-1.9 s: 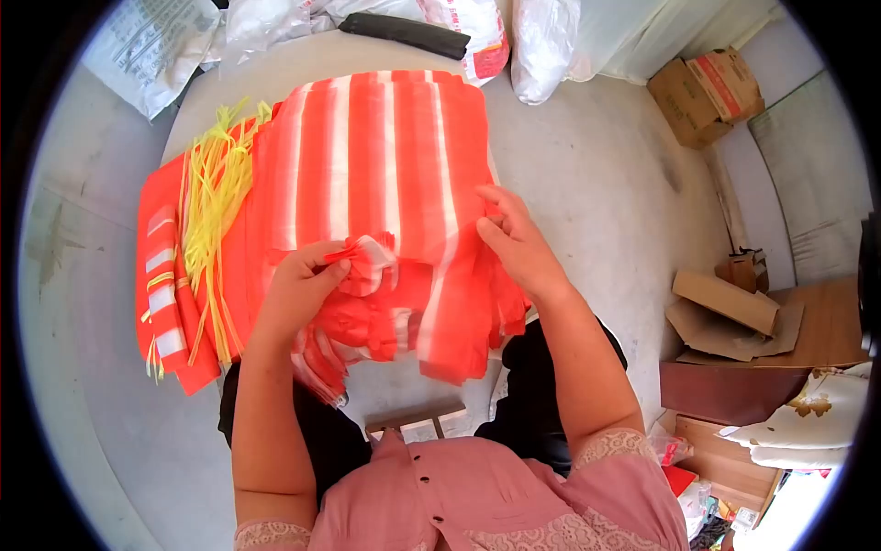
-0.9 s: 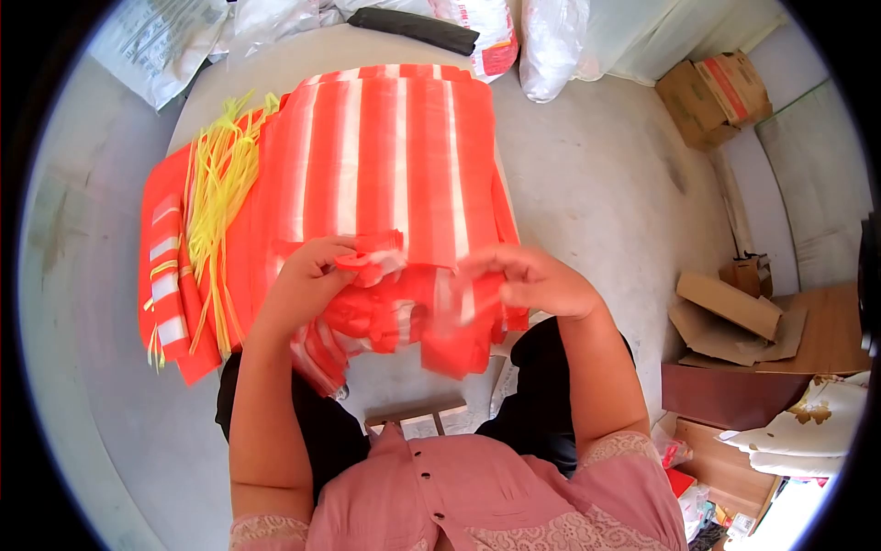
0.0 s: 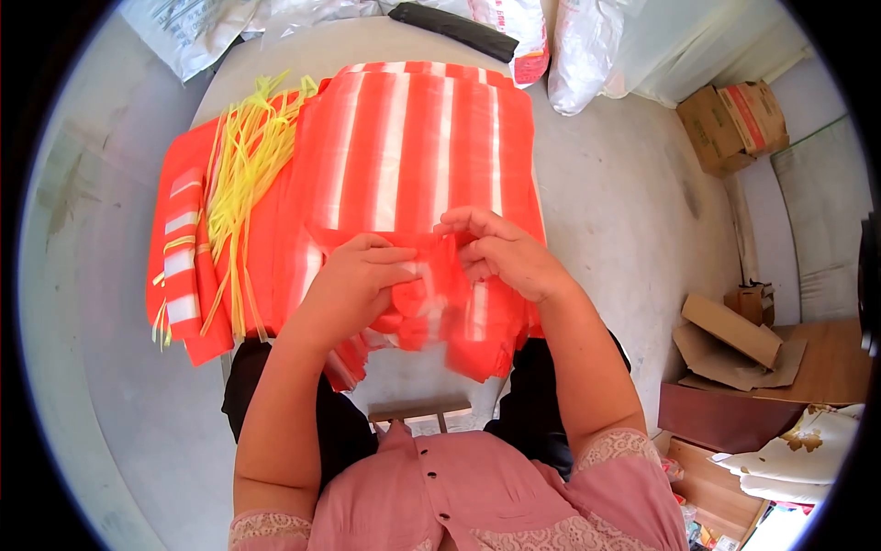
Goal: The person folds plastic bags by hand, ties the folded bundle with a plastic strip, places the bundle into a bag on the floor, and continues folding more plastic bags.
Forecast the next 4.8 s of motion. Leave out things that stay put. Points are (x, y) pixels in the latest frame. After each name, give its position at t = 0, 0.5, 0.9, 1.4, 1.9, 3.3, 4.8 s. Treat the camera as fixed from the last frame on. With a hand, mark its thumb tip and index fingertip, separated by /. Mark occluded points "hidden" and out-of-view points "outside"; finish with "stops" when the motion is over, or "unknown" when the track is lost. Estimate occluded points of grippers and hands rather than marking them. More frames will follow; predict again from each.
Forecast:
red-and-white striped plastic bag bundle: (424, 171) (422, 170) (421, 171) (421, 170) (424, 172) (418, 166) (420, 208)
left hand: (384, 287)/(413, 272) (384, 286)/(402, 279) (383, 286)/(406, 274) (392, 293)/(399, 283) (403, 264)/(393, 257) (366, 271)/(382, 240) (336, 242)/(323, 240)
right hand: (475, 249)/(444, 222) (451, 249)/(423, 218) (428, 242)/(421, 216) (428, 242)/(427, 216) (440, 241)/(425, 225) (446, 266)/(429, 240) (508, 269)/(505, 253)

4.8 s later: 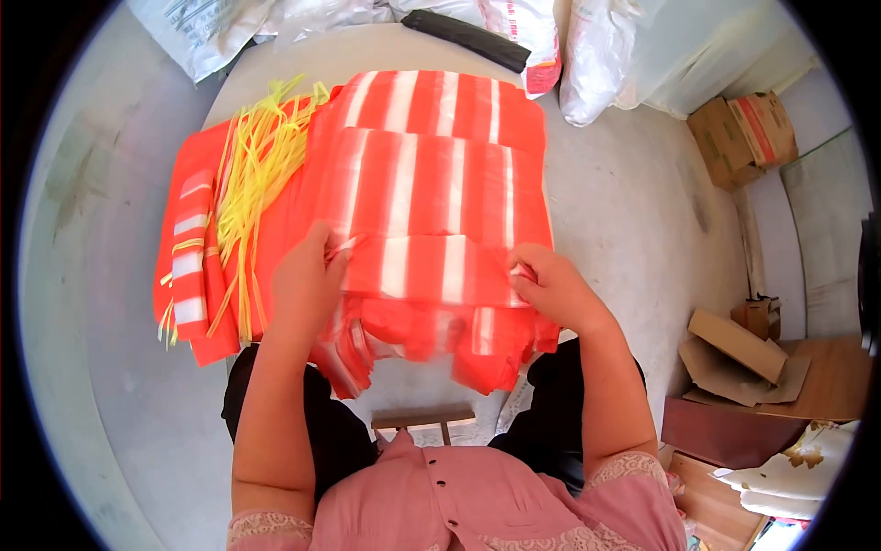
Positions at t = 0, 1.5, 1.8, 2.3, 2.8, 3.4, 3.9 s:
red-and-white striped plastic bag bundle: (429, 220) (439, 242) stops
left hand: (345, 251)/(332, 249) (333, 224)/(330, 228) (330, 228)/(323, 212) (335, 237)/(331, 208) (332, 235)/(330, 210) (337, 235)/(324, 211) (402, 292)/(415, 233)
right hand: (516, 283)/(514, 267) (537, 249)/(537, 226) (533, 245)/(532, 232) (543, 287)/(549, 223) (535, 281)/(534, 229) (541, 265)/(544, 231) (466, 296)/(460, 239)

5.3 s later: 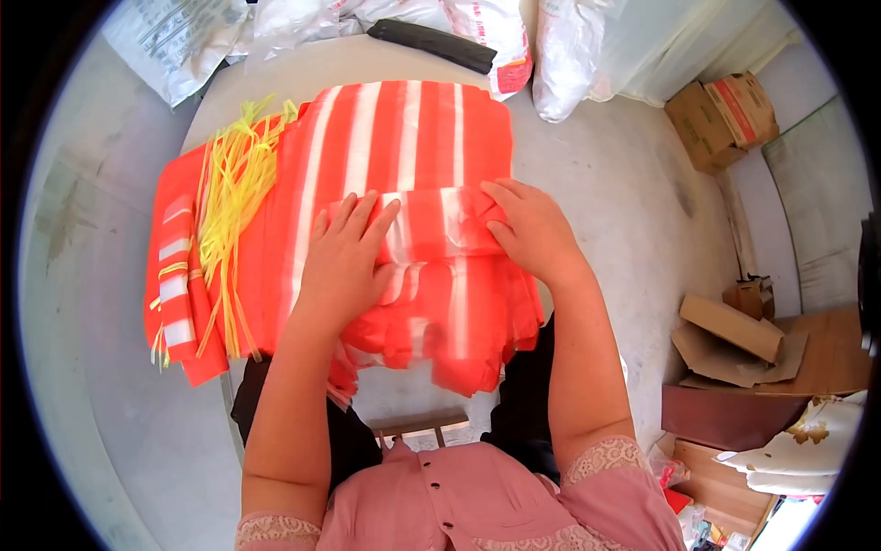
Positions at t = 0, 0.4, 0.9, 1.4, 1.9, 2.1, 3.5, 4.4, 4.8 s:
red-and-white striped plastic bag bundle: (427, 226) (450, 224) (444, 221) (439, 231) (437, 203) (418, 190) (398, 247) (384, 246) (393, 257)
left hand: (384, 263)/(392, 201) (395, 263)/(398, 203) (368, 248)/(354, 187) (348, 265)/(331, 233) (316, 233)/(311, 220) (286, 224)/(285, 211) (350, 266)/(348, 227) (321, 298)/(332, 243) (301, 289)/(307, 266)
right hand: (497, 223)/(493, 182) (519, 234)/(536, 183) (518, 223)/(535, 175) (526, 234)/(526, 190) (532, 216)/(532, 202) (517, 205)/(520, 200) (430, 247)/(420, 220) (461, 273)/(430, 229) (492, 267)/(469, 232)

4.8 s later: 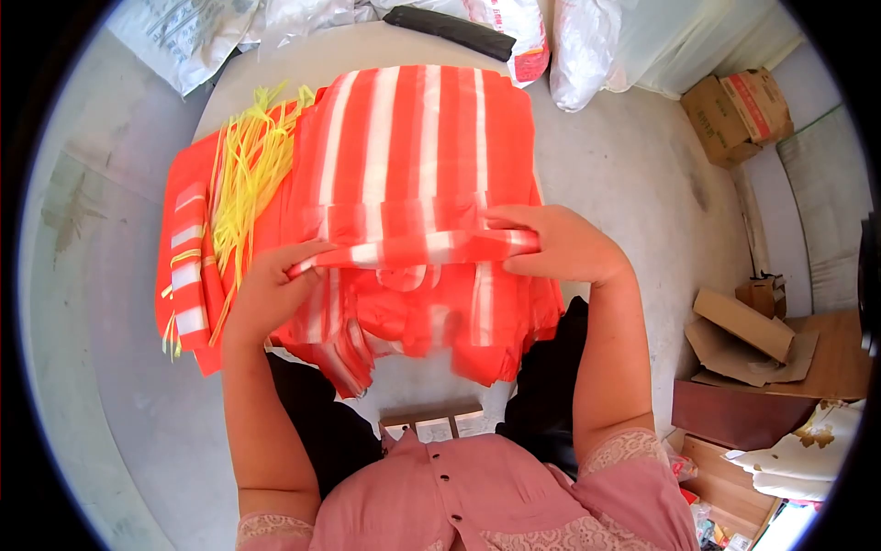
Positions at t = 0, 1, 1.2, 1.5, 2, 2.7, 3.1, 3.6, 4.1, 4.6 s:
red-and-white striped plastic bag bundle: (416, 242) (417, 226) (414, 225) (416, 222) (434, 191) (449, 245) (446, 247) (446, 239) (444, 231) (446, 221)
left hand: (320, 275)/(326, 251) (307, 222)/(299, 199) (368, 245)/(368, 201) (373, 261)/(385, 210) (348, 241)/(349, 214) (438, 318)/(418, 249) (442, 292)/(421, 220) (437, 302)/(443, 230) (431, 308)/(452, 252) (435, 310)/(452, 254)
right hand: (517, 254)/(494, 218) (533, 204)/(538, 201) (452, 248)/(447, 209) (466, 242)/(444, 208) (523, 182)/(514, 149) (492, 217)/(497, 173) (479, 241)/(471, 229) (462, 242)/(453, 242) (458, 210)/(457, 210) (469, 157)/(456, 143)

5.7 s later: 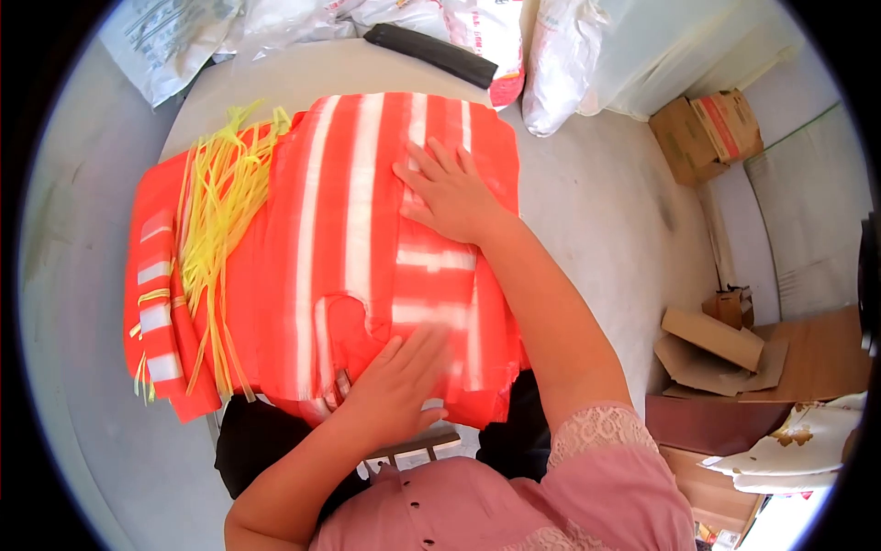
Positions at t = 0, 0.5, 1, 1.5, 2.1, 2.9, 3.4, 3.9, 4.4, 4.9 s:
red-and-white striped plastic bag bundle: (436, 269) (437, 297) (434, 305) (431, 305) (411, 301) (416, 319) (430, 309) (470, 298) (475, 307) (472, 305)
yellow plastic tie strip: hidden hidden hidden hidden hidden (215, 285) (289, 284) (397, 275) (400, 298) (524, 291)
left hand: (439, 409)/(447, 346) (397, 363)/(402, 336) (404, 371)/(402, 334) (401, 377)/(401, 340) (410, 360)/(367, 295) (235, 327)/(227, 323) (256, 292)/(295, 301) (446, 305)/(431, 285) (469, 325)/(448, 285) (463, 326)/(444, 289)
right hand: (405, 209)/(402, 166) (460, 295)/(480, 233) (441, 296)/(484, 220) (426, 308)/(476, 218) (412, 288)/(476, 220) (400, 320)/(452, 243) (426, 299)/(465, 245) (469, 299)/(512, 233) (517, 294)/(515, 254) (550, 284)/(540, 298)

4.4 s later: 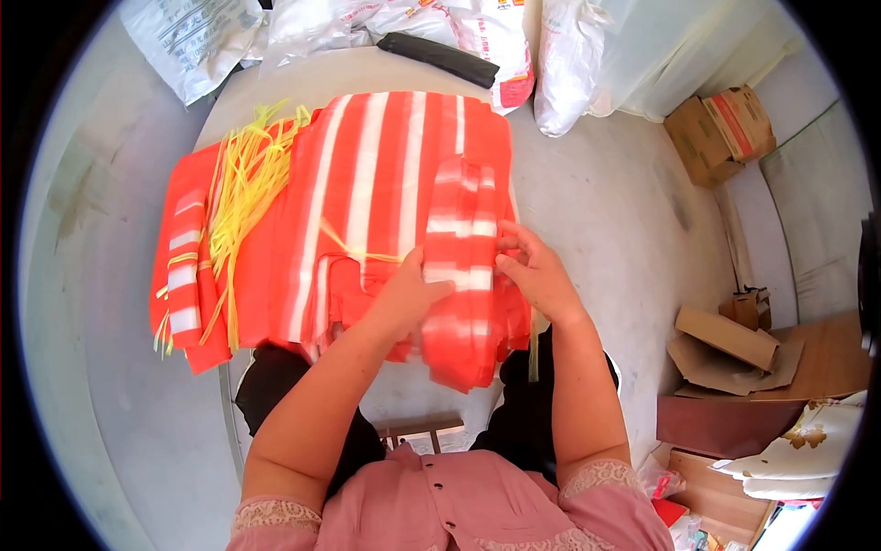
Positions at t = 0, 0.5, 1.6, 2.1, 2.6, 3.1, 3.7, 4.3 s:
yellow plastic tie strip: (394, 259) (506, 256) (430, 231) (442, 251) (454, 247) (459, 254) (456, 250) (456, 265)
left hand: (453, 283)/(438, 251) (449, 286)/(435, 256) (396, 247)/(393, 243) (442, 252)/(447, 227) (441, 246)/(436, 246) (445, 250)/(442, 250) (425, 245)/(416, 248) (441, 261)/(429, 258)
right hand: (497, 256)/(498, 223) (529, 248)/(522, 263) (451, 259)/(438, 244) (445, 252)/(441, 246) (469, 254)/(460, 237) (465, 261)/(462, 258) (492, 247)/(492, 253) (466, 259)/(482, 275)

